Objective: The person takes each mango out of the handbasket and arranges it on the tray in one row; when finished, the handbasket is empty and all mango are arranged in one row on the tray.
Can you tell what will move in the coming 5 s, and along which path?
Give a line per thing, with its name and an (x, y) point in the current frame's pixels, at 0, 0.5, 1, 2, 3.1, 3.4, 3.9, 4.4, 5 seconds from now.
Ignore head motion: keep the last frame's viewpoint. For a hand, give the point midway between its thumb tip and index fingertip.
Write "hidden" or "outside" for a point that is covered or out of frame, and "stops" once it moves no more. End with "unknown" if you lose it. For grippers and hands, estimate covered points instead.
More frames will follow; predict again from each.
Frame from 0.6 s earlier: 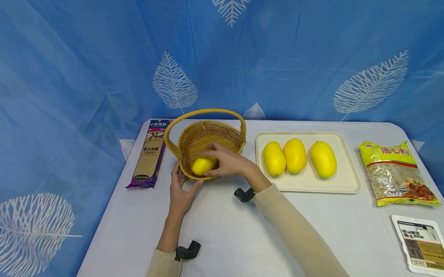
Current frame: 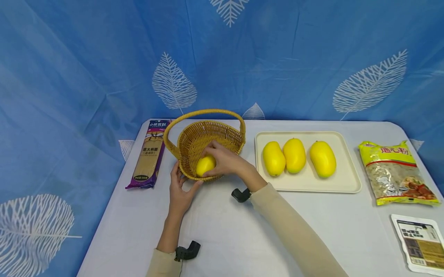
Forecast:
yellow mango: (207, 164) (207, 163) (208, 161) (215, 156) (247, 152) (261, 150) (288, 146) (312, 139) (344, 144)
right hand: (203, 167) (203, 166) (203, 165) (213, 165) (248, 163) (262, 160) (290, 155) (315, 150) (348, 149)

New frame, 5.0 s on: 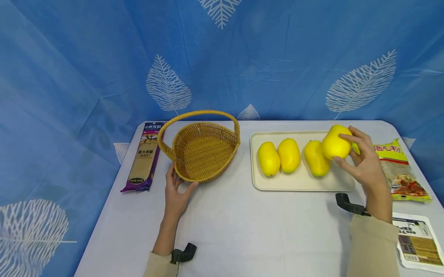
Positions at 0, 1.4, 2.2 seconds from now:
yellow mango: (337, 143) (334, 158) (335, 158)
right hand: (341, 148) (337, 158) (341, 154)

